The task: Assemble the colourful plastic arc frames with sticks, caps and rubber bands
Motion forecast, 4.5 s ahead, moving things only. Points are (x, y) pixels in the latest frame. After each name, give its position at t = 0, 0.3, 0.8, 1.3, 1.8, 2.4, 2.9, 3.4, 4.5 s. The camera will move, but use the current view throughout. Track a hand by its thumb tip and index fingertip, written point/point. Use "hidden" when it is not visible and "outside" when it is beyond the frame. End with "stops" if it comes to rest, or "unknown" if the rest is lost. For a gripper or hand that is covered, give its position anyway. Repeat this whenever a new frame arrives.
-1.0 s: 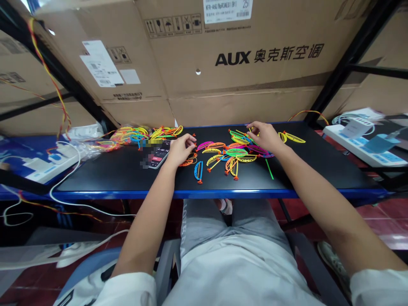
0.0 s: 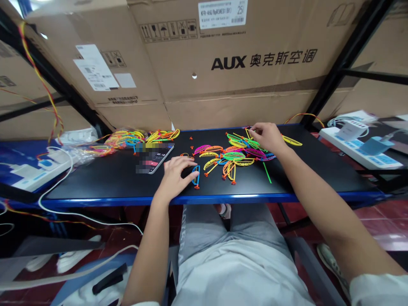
left hand: (198, 171)/(197, 166) (212, 182)/(214, 171) (210, 174)/(210, 169) (222, 179)/(223, 166) (234, 184)/(233, 177) (228, 176)/(227, 175) (233, 179)/(230, 167) (236, 185)/(235, 164) (223, 175)/(231, 172)
right hand: (249, 132)/(249, 135) (245, 136)/(247, 139) (237, 156)/(242, 157) (247, 143)/(247, 144) (240, 148)/(243, 147) (236, 166)/(242, 164) (241, 145)/(241, 144) (244, 150)/(236, 150) (246, 140)/(243, 143)

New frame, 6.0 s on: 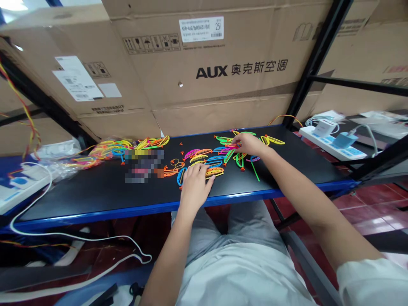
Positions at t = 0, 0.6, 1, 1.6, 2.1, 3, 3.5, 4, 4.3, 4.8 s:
pink plastic stick: hidden hidden hidden hidden hidden hidden (256, 150) (252, 143) (249, 136) (243, 194)
yellow arc frame: (275, 140) (267, 140) (260, 141) (261, 143) (261, 143) hidden hidden hidden hidden hidden
left hand: (213, 175)/(210, 168) (209, 175)/(210, 167) (209, 175)/(210, 167) (209, 175)/(212, 168) (209, 175)/(212, 168) (209, 175)/(212, 169) (210, 175)/(212, 169) (210, 175)/(212, 168) (208, 171)/(204, 160) (167, 166)/(168, 161)
right hand: (234, 151)/(231, 145) (236, 147)/(238, 139) (254, 146)/(253, 138) (258, 140)/(260, 137) (257, 146)/(257, 144) (250, 140)/(251, 140) (252, 147)/(254, 146) unknown

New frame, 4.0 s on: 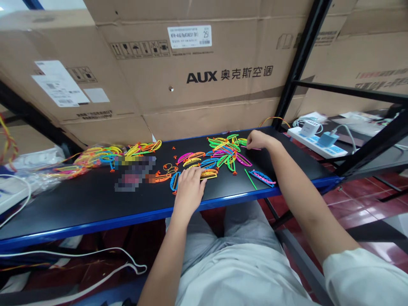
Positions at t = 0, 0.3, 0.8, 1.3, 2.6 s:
pink plastic stick: (244, 145) (241, 139) (237, 196) (238, 179) hidden
left hand: (204, 179)/(205, 171) (201, 174)/(198, 164) (160, 172)/(160, 166) (178, 174)/(179, 170) (182, 180)/(177, 173)

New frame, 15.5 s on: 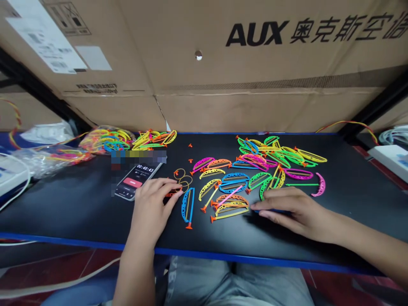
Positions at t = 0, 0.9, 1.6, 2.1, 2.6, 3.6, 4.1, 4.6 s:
blue plastic arc: (260, 212) (282, 201) (287, 200) (283, 199) (282, 200) (262, 195) (255, 222) (262, 223)
tan rubber band: (179, 185) (135, 218) (164, 206) (145, 200) (147, 197) (158, 195) (235, 224) (251, 222)
left hand: (181, 190)/(181, 188) (161, 193)/(136, 200) (165, 190)/(159, 181) (155, 185)/(148, 180) (152, 183)/(152, 181) (171, 189)/(160, 175) (260, 238)/(216, 177) (280, 245)/(234, 176)
right hand: (262, 216)/(249, 215) (267, 201)/(251, 196) (269, 198)/(254, 195) (267, 197)/(252, 195) (266, 199)/(251, 198) (260, 204)/(251, 189) (256, 229)/(250, 212) (263, 232)/(268, 216)

